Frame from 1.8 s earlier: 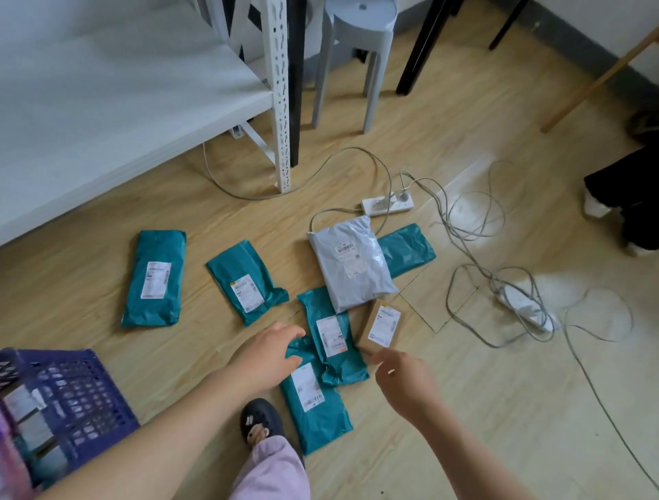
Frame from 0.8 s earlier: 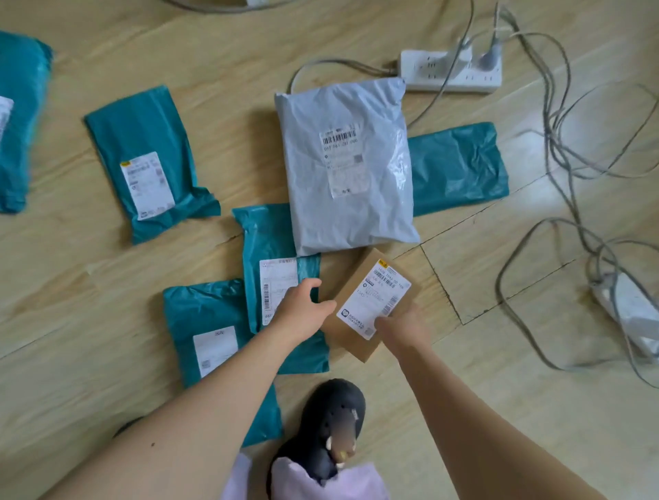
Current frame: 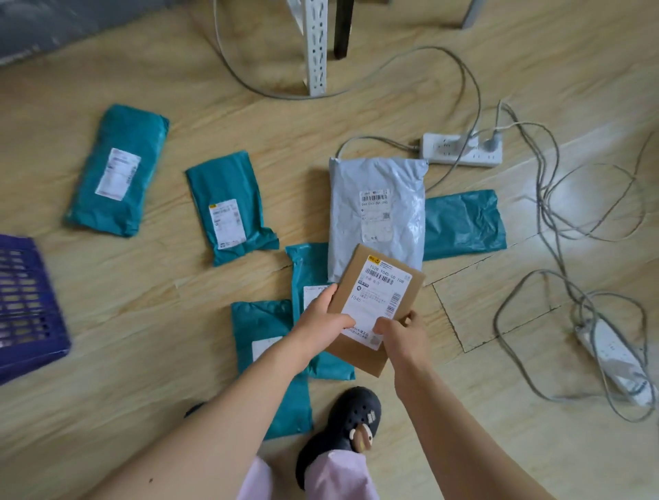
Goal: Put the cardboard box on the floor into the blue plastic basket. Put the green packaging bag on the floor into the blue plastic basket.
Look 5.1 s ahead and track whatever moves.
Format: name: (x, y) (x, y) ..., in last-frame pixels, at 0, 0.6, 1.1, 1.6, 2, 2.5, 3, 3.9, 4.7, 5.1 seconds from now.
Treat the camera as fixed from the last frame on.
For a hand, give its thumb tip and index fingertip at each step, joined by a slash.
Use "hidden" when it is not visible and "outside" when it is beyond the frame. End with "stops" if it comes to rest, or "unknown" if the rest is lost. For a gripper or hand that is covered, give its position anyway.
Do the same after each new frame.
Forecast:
small brown cardboard box with white label: (375, 307) outside outside outside outside outside outside outside stops
left hand: (351, 321)/(346, 283) outside unknown
right hand: (382, 326)/(388, 311) outside unknown

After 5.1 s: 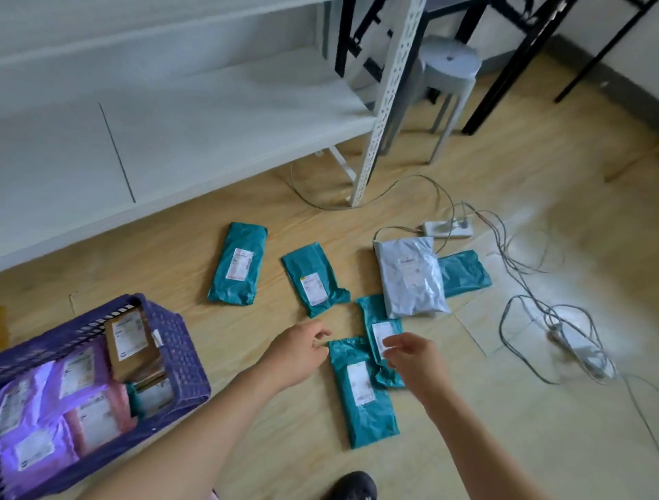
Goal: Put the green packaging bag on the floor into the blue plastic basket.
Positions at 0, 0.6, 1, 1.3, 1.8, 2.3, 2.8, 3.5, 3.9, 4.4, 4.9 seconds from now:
green packaging bag with white label: (383, 336) (383, 336) (383, 336) (383, 336) (383, 336) (385, 341) (391, 328) (284, 345) (128, 397) outside outside
left hand: (324, 343)/(333, 328) (402, 360)/(401, 341) (398, 328)/(391, 313) (400, 349)/(391, 336) (379, 351)/(368, 342) (379, 351)/(369, 343) (378, 332)/(361, 325) (246, 357)/(240, 301) (76, 414)/(80, 374) outside outside
right hand: (390, 357)/(377, 346) (478, 371)/(462, 357) (460, 344)/(450, 330) (445, 354)/(440, 344) (402, 355)/(411, 351) (389, 355)/(391, 352) (416, 344)/(414, 337) (320, 325)/(302, 320) (168, 366)/(151, 361) (69, 352)/(66, 349) (40, 346)/(37, 344)

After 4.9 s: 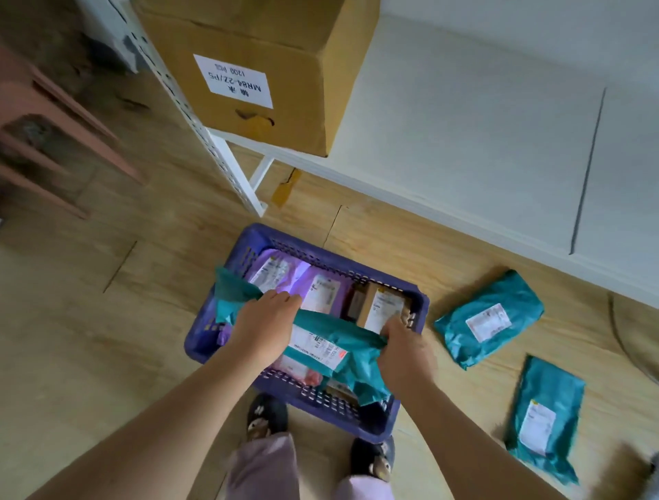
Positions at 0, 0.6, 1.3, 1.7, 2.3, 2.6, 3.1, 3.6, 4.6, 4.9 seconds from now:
green packaging bag with white label: (309, 338) (267, 328) (273, 335) (275, 336) (278, 342) stops
left hand: (286, 307)/(296, 301) (257, 308)/(262, 306) (256, 318)/(263, 286) (246, 345)/(266, 304) (279, 306)/(289, 294) (323, 312)/(334, 304) (493, 417)/(508, 410) outside outside outside
right hand: (395, 345)/(387, 330) (325, 344)/(321, 328) (304, 364)/(301, 333) (304, 368)/(296, 330) (325, 344)/(318, 324) (359, 352)/(356, 324) (525, 493)/(526, 439) outside outside outside

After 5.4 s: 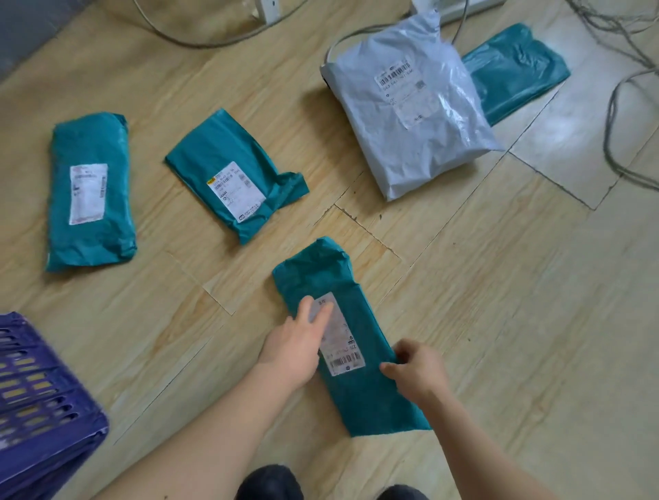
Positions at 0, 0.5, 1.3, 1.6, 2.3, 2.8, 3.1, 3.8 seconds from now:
green packaging bag with white label: (345, 340) (219, 310) hidden hidden hidden outside outside outside
left hand: (310, 344)/(327, 294) (38, 437)/(96, 192) unknown
right hand: (384, 365)/(388, 363) (413, 319)/(389, 314) unknown

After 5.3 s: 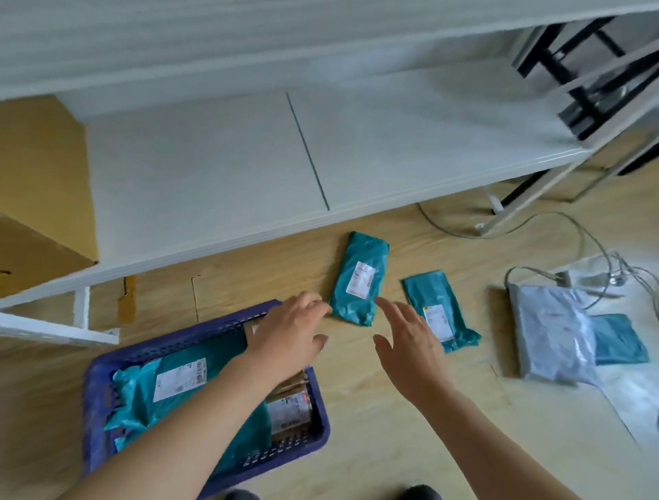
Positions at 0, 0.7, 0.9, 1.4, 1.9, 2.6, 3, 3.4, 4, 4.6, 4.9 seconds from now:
green packaging bag with white label: (618, 339) (618, 339) (618, 339) (618, 339) (618, 339) (618, 339) (612, 338) (653, 348) outside outside outside
left hand: (331, 329)/(334, 301) (604, 348)/(606, 310) (651, 345)/(656, 311) outside outside (645, 303)/(643, 289) (593, 330)/(591, 310) (620, 310)/(619, 295) outside outside outside
right hand: (375, 329)/(374, 289) outside/(656, 329) outside outside outside outside/(653, 304) (610, 332)/(592, 311) (648, 334)/(638, 330) outside outside outside

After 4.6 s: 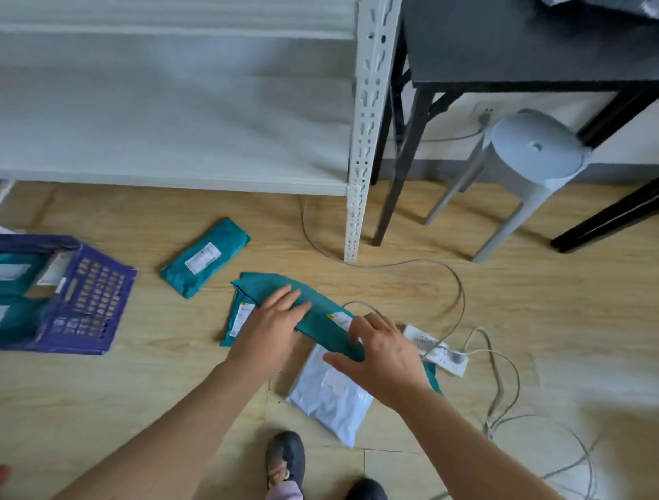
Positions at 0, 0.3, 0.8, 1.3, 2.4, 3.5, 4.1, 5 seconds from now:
green packaging bag with white label: (332, 325) (269, 309) (110, 301) outside outside outside outside outside
left hand: (288, 321)/(308, 292) (212, 333)/(232, 287) (22, 314)/(40, 268) outside outside outside outside (95, 271)/(114, 261)
right hand: (329, 353)/(353, 340) (320, 301)/(322, 291) (142, 272)/(177, 273) outside outside outside/(6, 291) outside/(3, 263) (133, 292)/(141, 283)

